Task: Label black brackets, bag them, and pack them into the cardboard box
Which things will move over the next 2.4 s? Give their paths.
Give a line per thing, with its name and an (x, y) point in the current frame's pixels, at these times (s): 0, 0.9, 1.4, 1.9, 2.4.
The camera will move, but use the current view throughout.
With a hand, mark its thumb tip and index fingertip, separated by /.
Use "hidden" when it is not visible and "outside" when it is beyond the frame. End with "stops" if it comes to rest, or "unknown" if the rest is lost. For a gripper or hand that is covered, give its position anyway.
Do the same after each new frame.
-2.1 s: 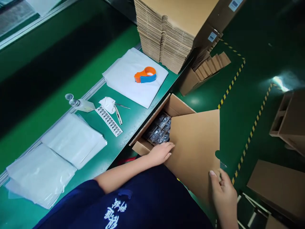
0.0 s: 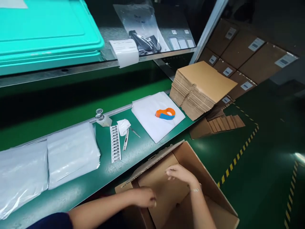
right hand: (168, 174)/(166, 174) (151, 124)/(151, 127) (151, 124)/(150, 126) (151, 123)/(150, 125) (153, 120)/(152, 121)

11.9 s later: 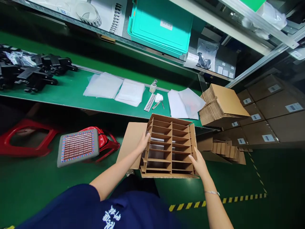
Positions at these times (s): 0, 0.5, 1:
left hand: (149, 132)/(147, 128) (149, 136)/(144, 130) (157, 140)/(154, 132)
right hand: (191, 155)/(194, 147) (182, 143)/(185, 138) (177, 141)/(181, 137)

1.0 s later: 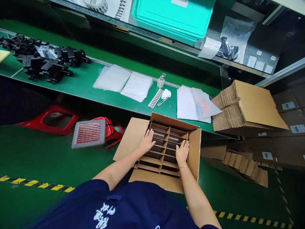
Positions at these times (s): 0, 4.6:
left hand: (156, 140)/(154, 130) (48, 53)/(58, 53)
right hand: (179, 145)/(185, 140) (82, 83)/(86, 78)

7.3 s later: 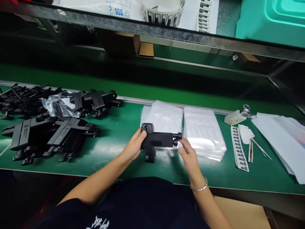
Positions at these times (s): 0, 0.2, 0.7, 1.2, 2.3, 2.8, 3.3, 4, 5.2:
black plastic bracket: (158, 141) (165, 141) (165, 138) (162, 137) (165, 138) (157, 129) (173, 144) (174, 145) (157, 149)
left hand: (147, 131)/(150, 129) (151, 131)/(155, 129) (148, 133)/(153, 127) (147, 127)/(152, 127) (149, 134)/(152, 126) (138, 120)/(144, 122) (162, 151)/(166, 124) (155, 158)/(157, 127) (158, 132)/(165, 134)
right hand: (179, 147)/(176, 141) (181, 143)/(179, 141) (180, 137)/(177, 141) (176, 139)/(176, 136) (181, 135)/(178, 136) (158, 160)/(156, 151) (182, 138)/(172, 136) (181, 151)/(180, 143) (169, 159)/(173, 144)

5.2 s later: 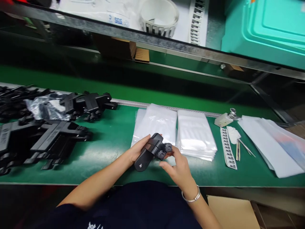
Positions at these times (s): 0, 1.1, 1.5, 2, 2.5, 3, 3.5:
black plastic bracket: (152, 151) (146, 147) stops
strip of barcode labels: (228, 148) (222, 149) (226, 154) (225, 157) (226, 160) (231, 163) (222, 152)
small barcode label: hidden (217, 163) (219, 165) (220, 172) (222, 174) (222, 177) (201, 163)
left hand: (152, 134)/(160, 136) (203, 166)/(206, 165) (213, 166)/(214, 158) (219, 171)/(218, 168) (222, 174)/(220, 170) (220, 172)/(220, 171) (144, 138)/(149, 133)
right hand: (163, 160)/(167, 145) (223, 168)/(221, 173) (221, 166)/(220, 170) (225, 177)/(222, 176) (223, 177)/(222, 172) (227, 181)/(224, 181) (203, 161)/(202, 164)

